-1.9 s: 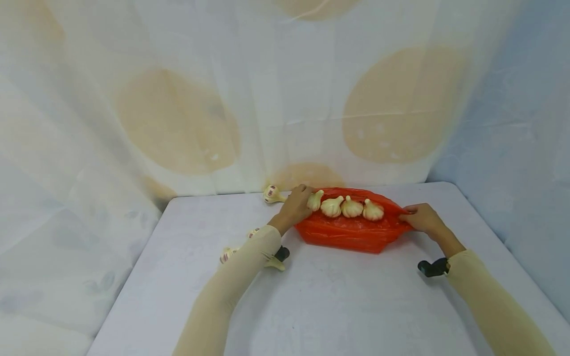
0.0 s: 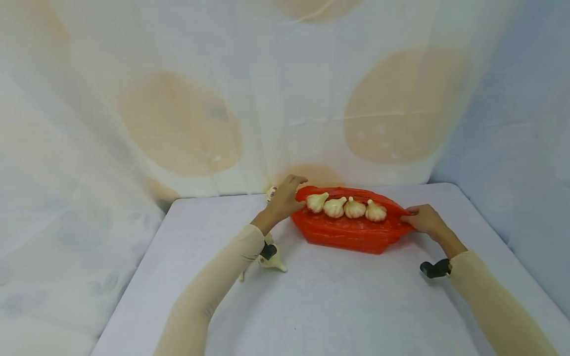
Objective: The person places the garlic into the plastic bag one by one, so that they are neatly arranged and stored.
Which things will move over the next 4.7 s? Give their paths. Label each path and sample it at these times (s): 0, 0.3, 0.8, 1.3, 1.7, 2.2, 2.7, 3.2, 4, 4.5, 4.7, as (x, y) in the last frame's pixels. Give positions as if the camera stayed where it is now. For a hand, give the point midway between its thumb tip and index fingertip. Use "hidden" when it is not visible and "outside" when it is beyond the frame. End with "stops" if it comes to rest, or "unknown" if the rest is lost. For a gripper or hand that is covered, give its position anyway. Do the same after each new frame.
white garlic bulb: (241, 276) (241, 276) (241, 276) (241, 276) (241, 276) (237, 268) (237, 268) (236, 264) (252, 218) (281, 196) (293, 197)
left hand: (307, 192) (293, 195) (268, 209) (256, 252) (240, 259) (239, 259) (236, 259) (232, 257) (255, 221) (284, 201) (296, 199)

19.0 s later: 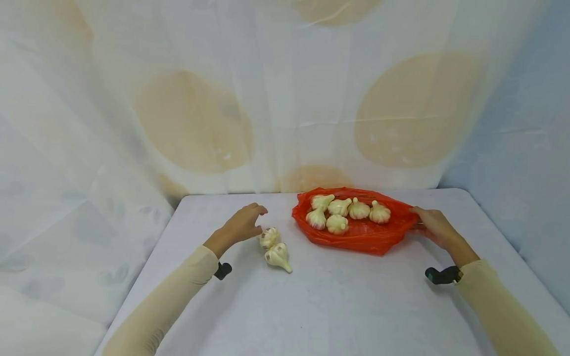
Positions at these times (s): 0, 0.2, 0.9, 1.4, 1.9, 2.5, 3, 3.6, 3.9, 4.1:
white garlic bulb: (270, 238) (270, 238) (270, 236) (262, 228) (263, 226) (264, 225) (269, 214) (289, 200) (306, 194) (318, 193)
left hand: (265, 222) (256, 232) (260, 237) (261, 220) (268, 225) (267, 224) (273, 216) (292, 202) (311, 196) (322, 196)

